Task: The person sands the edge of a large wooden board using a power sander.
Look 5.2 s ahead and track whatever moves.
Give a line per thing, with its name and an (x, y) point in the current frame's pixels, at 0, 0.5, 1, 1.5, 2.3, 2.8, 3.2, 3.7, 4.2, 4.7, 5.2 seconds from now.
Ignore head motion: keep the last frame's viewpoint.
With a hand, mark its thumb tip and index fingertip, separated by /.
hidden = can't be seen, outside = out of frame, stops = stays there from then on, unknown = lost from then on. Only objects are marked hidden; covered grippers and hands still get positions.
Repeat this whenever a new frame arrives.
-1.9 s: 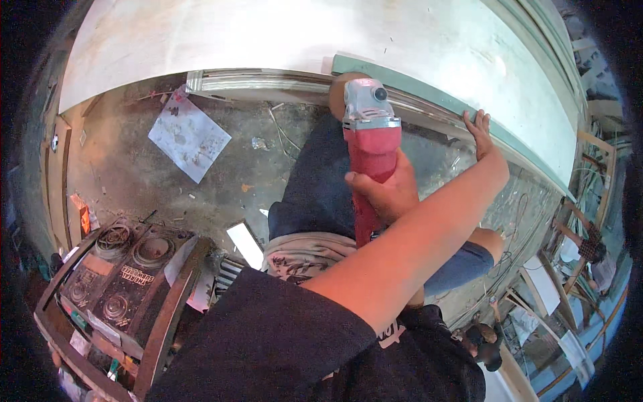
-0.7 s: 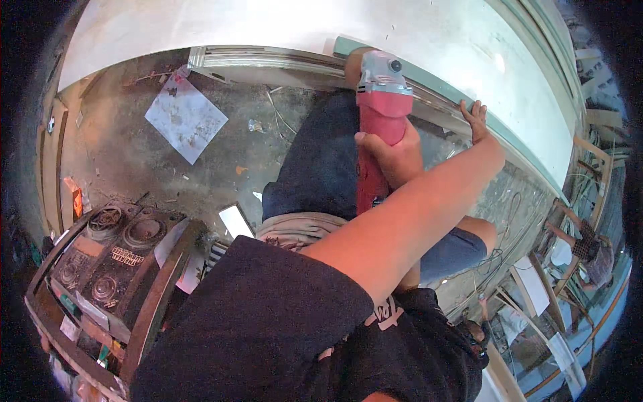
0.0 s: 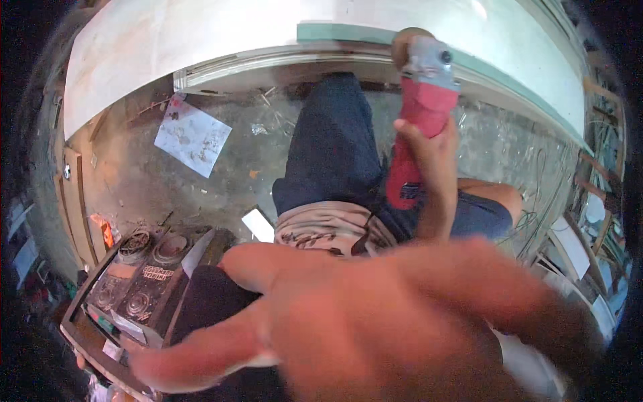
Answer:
red angle grinder: (422, 113) (445, 119) (447, 118) (445, 118) (443, 114) (445, 118) (445, 120) (424, 125) (370, 113) (359, 95) (384, 103)
left hand: outside outside outside (472, 385)/(519, 370) (401, 281)/(467, 246) (250, 182)/(236, 88) (236, 179)/(240, 83) (276, 32)/(265, 15) (285, 34)/(292, 21) (267, 39)/(277, 19) (293, 41)/(279, 17)
right hand: (392, 119)/(411, 103) (422, 118)/(436, 112) (425, 118)/(438, 115) (426, 118)/(439, 112) (421, 117)/(434, 115) (422, 118)/(435, 115) (424, 120)/(436, 116) (402, 140)/(420, 122) (353, 141)/(367, 109) (341, 120)/(358, 92) (369, 124)/(383, 100)

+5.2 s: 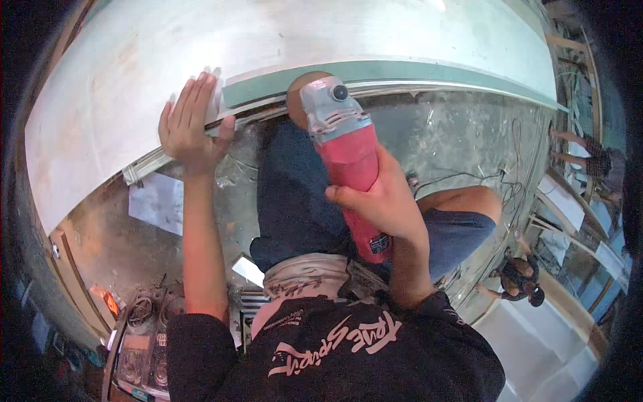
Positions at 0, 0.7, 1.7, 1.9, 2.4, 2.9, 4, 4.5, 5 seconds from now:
red angle grinder: (347, 156) (415, 142) (475, 133) (484, 132) (504, 143) (515, 177) (518, 182) (479, 153) (471, 138)
long green strip: (417, 70) (445, 80) (440, 72) (444, 72) (457, 72) (448, 63) (451, 68) (403, 62) (397, 68)
left hand: (232, 103)/(210, 75) (228, 98)/(227, 84) (213, 95)/(213, 73) (214, 94)/(213, 73) (212, 86)/(203, 71) (425, 70)/(421, 47) (437, 86)/(438, 63) (366, 68)/(361, 48) (365, 76)/(362, 55)
right hand: (334, 188)/(346, 148) (403, 160)/(409, 133) (469, 136)/(469, 127) (477, 133)/(475, 125) (503, 137)/(500, 134) (520, 166)/(515, 164) (524, 176)/(515, 173) (473, 163)/(471, 144) (461, 142)/(464, 133)

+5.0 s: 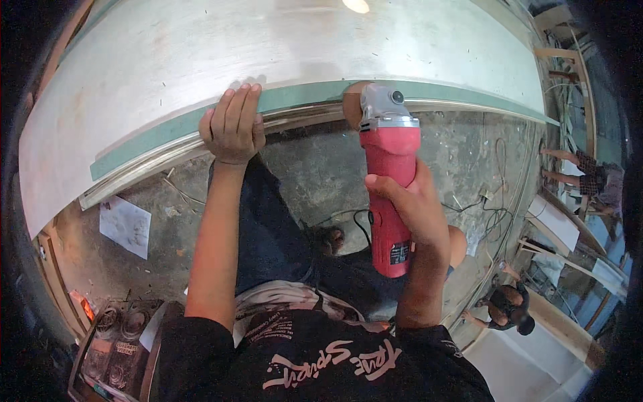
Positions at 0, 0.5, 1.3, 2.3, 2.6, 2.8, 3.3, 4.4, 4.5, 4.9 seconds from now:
red angle grinder: (390, 166) (391, 166) (386, 167) (460, 210) (460, 210) (460, 204) (479, 224) (478, 246) (479, 251) (476, 258)
long green strip: (321, 91) (319, 93) hidden (285, 77) (283, 54) (294, 47) (465, 64) (566, 66) (575, 77) (512, 17)
right hand: (370, 173)/(383, 161) (372, 170)/(382, 158) (367, 174)/(376, 161) (459, 204)/(462, 190) (460, 206)/(460, 193) (460, 205)/(459, 192) (473, 218)/(474, 208) (481, 237)/(479, 237) (482, 244)/(477, 243) (477, 250)/(477, 252)

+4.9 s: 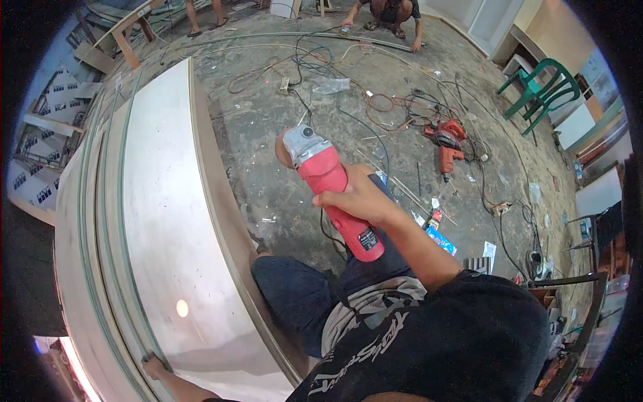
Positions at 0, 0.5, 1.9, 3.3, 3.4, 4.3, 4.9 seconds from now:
red angle grinder: (328, 184) (328, 182) (321, 176) (313, 183) (307, 192) (338, 84) (250, 67)
long green strip: (128, 256) (133, 310) stops
long green strip: (111, 251) (108, 250) (198, 353) (237, 365) (238, 372) (181, 178) (176, 211)
left hand: (148, 348)/(144, 354) (134, 353)/(127, 351) (227, 354)/(231, 370) outside outside (210, 299)/(200, 312) (225, 311)/(211, 319)
right hand: (317, 199)/(323, 176) (316, 193)/(318, 169) (317, 187)/(307, 169) (311, 207)/(302, 191) (310, 213)/(299, 197) (329, 92)/(329, 88) (245, 73)/(247, 68)

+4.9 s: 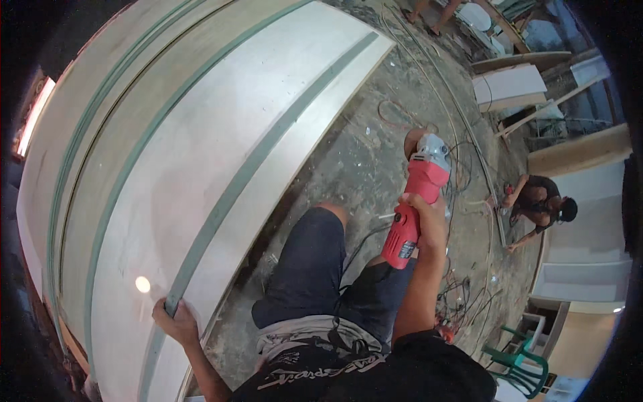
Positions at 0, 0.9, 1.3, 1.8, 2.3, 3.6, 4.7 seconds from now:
red angle grinder: (420, 193) (387, 95) (401, 99) (405, 96) (408, 89) stops
long green strip: (213, 223) (214, 217) (233, 169) (253, 154) (270, 177) (272, 182) (273, 191)
left hand: (179, 301)/(163, 296) (175, 306)/(157, 309) (199, 256)/(167, 264) (232, 197)/(218, 191) (226, 240)/(208, 236) (225, 238)/(213, 240) (219, 248)/(207, 250)
right hand: (410, 193)/(417, 184) (379, 93)/(380, 90) (391, 96)/(391, 94) (396, 92)/(397, 90) (401, 85)/(401, 85) stops

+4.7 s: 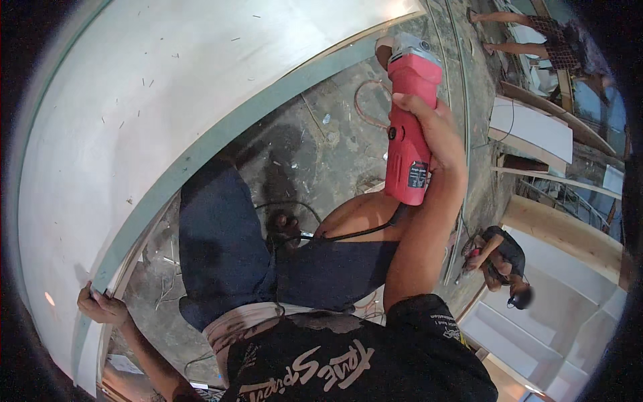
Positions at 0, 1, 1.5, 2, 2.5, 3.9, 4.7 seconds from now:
red angle grinder: (412, 113) (417, 118) (404, 118) (408, 151) (347, 145) (338, 141) (339, 148)
long green strip: (161, 196) (168, 196) (154, 203) (110, 212) (129, 202) (129, 202) (139, 196)
left hand: (92, 289)/(86, 280) (93, 293)/(86, 283) (94, 293)/(87, 284) (106, 213)/(97, 207) (118, 212)/(109, 204) (113, 214)/(111, 203) (111, 221)/(109, 208)
right hand: (398, 91)/(401, 93) (403, 101)/(407, 104) (392, 103)/(398, 102) (400, 132)/(401, 133) (322, 137)/(332, 126) (309, 129)/(321, 123) (318, 149)/(330, 134)

